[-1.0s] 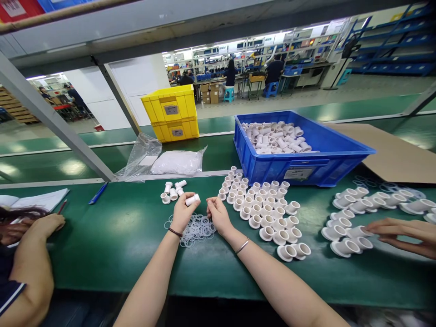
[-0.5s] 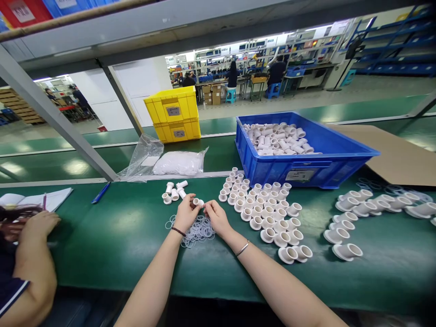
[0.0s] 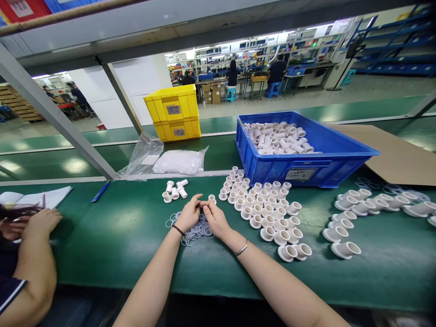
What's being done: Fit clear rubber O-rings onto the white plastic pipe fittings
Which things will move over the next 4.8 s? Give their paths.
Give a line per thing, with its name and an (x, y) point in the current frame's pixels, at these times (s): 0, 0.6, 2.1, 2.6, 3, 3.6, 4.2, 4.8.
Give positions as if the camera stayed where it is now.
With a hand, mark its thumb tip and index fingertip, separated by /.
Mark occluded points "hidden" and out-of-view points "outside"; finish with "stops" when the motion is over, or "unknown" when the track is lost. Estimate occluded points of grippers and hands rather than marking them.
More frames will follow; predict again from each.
white plastic pipe fitting: (212, 200) (223, 198) stops
white plastic pipe fitting: (167, 196) (167, 196) (176, 194) (193, 203) (189, 205) (186, 212) (197, 205) (201, 209)
left hand: (198, 209)/(202, 195) (191, 199)/(188, 186) (179, 193)/(179, 189) (200, 208)/(196, 200) (199, 212)/(193, 204) (191, 223)/(189, 213) (204, 212)/(201, 200) (207, 211)/(204, 208)
right hand: (204, 207)/(199, 205) (202, 208)/(203, 196) (199, 215)/(199, 215) (204, 207)/(202, 206) (203, 207)/(200, 207) (203, 208)/(200, 209) (210, 203)/(206, 202) (207, 205)/(205, 201)

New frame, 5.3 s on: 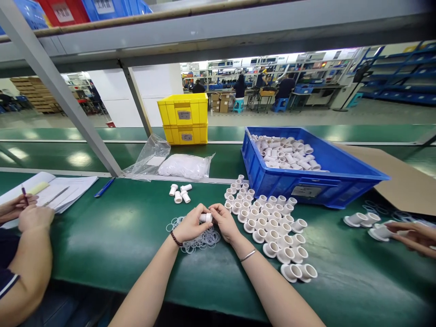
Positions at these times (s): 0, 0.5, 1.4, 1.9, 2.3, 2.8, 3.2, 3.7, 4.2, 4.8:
white plastic pipe fitting: (206, 218) (208, 214) (207, 209) (207, 209) (207, 209) (200, 204) (203, 206) (214, 208) (224, 203) (224, 203)
left hand: (211, 223)/(210, 216) (211, 215)/(210, 209) (208, 208)/(208, 208) (208, 208)/(208, 208) (207, 207)/(208, 208) (203, 207)/(200, 199) (203, 208)/(203, 202) (202, 219)/(208, 200) (195, 202)/(194, 196) (180, 203)/(180, 195)
right hand: (211, 209)/(210, 210) (214, 207)/(212, 210) (213, 209)/(211, 209) (213, 210)/(211, 209) (211, 211)/(210, 210) (208, 211)/(208, 215) (203, 217)/(206, 219) (203, 219)/(202, 217) (208, 212)/(208, 200) (203, 219)/(201, 213)

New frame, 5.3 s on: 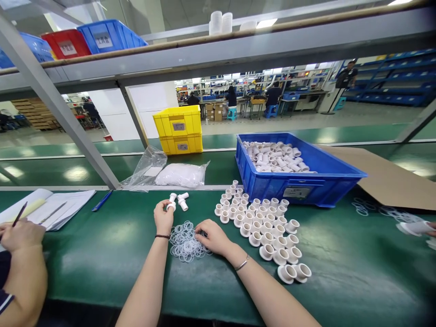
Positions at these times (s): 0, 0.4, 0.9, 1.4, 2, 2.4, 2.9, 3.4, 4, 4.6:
white plastic pipe fitting: (170, 207) (170, 208) (166, 206) (195, 217) (199, 225) (201, 221) (202, 216) stops
white plastic pipe fitting: (183, 196) (183, 196) (183, 196) (191, 202) (205, 202) stops
clear rubber O-ring: hidden hidden (198, 228) (204, 222) (203, 224) (206, 220) (205, 216) stops
left hand: (171, 207)/(171, 205) (169, 204)/(168, 204) (174, 206)/(165, 202) (204, 228)/(197, 211) (207, 229)/(202, 225) (207, 225)/(204, 219) (204, 217)/(203, 214) stops
right hand: (197, 238)/(196, 235) (198, 236)/(198, 234) (199, 230)/(200, 230) (205, 220)/(206, 221) (206, 220)/(205, 219) (207, 215)/(208, 217) stops

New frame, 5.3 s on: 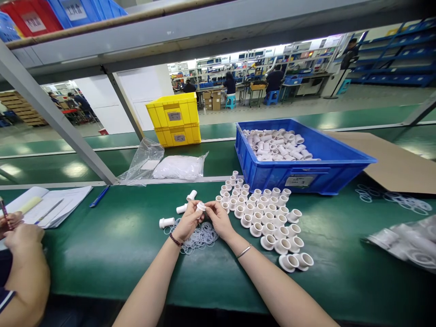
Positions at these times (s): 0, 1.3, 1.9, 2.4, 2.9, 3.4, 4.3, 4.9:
white plastic pipe fitting: (201, 206) (211, 203) (215, 203) stops
white plastic pipe fitting: (192, 195) (192, 195) (211, 196) (197, 191) (184, 206) (186, 210) (196, 217) (201, 215)
clear rubber O-ring: hidden hidden hidden hidden hidden (196, 223) (204, 215) (206, 215)
left hand: (202, 209)/(200, 204) (192, 208)/(199, 202) (203, 208)/(211, 206) (198, 201)/(198, 192) (193, 205)/(190, 199) (196, 207)/(195, 203) (206, 220)/(205, 215) (205, 219)/(206, 212)
right hand: (206, 208)/(206, 207) (206, 210)/(201, 208) (205, 212)/(200, 211) (204, 214)/(202, 205) (196, 229)/(192, 224) (198, 224)/(196, 221) (207, 211)/(206, 213) (207, 207)/(207, 212)

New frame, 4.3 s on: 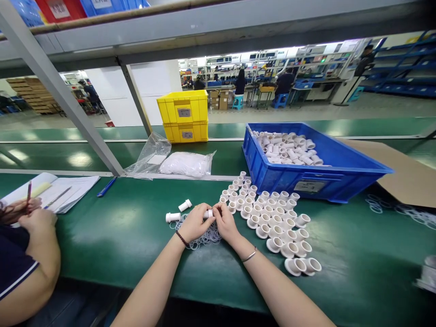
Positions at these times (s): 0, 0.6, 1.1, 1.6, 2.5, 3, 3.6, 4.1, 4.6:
white plastic pipe fitting: (208, 213) (211, 212) (209, 206) (208, 206) (201, 204) (215, 199) stops
white plastic pipe fitting: (185, 205) (185, 205) (185, 205) (185, 205) (185, 205) (185, 205) (187, 207) (180, 198) (207, 209)
left hand: (214, 218)/(213, 213) (214, 217)/(215, 210) (208, 207)/(209, 203) (208, 206)/(208, 204) (203, 206)/(199, 201) (207, 206)/(208, 192) (189, 209)/(184, 203) (184, 199)/(180, 204) (207, 213)/(205, 215)
right hand: (214, 209)/(213, 210) (216, 205)/(215, 209) (214, 206)/(212, 207) (212, 207)/(211, 208) (213, 208)/(210, 210) (203, 220)/(204, 221) (211, 211)/(206, 213) (210, 212)/(206, 215) (208, 216)/(209, 203)

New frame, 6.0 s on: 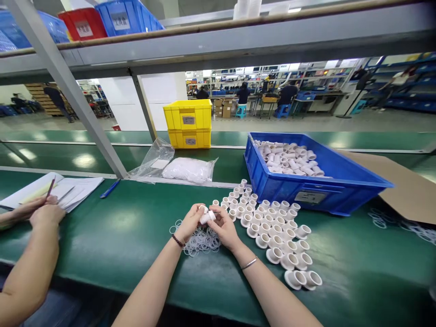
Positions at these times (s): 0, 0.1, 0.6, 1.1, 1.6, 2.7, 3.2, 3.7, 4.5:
white plastic pipe fitting: (204, 210) (202, 210) (197, 205) (198, 210) (195, 203) (202, 212) (204, 218) (208, 220) (208, 213)
white plastic pipe fitting: (208, 217) (208, 216) (209, 217) (208, 219) (185, 204) (196, 215) (200, 219) (204, 221) (198, 211)
left hand: (204, 207)/(206, 207) (207, 210)/(207, 208) (201, 210)/(199, 205) (201, 214)/(199, 210) (197, 206)/(195, 200) (208, 217)/(205, 211) (211, 223)/(210, 217) (213, 226)/(213, 218) (209, 212)/(210, 210)
right hand: (210, 221)/(210, 211) (210, 221)/(209, 210) (212, 219)/(212, 210) (209, 221)/(210, 211) (206, 222)/(205, 218) (212, 215)/(211, 215) stops

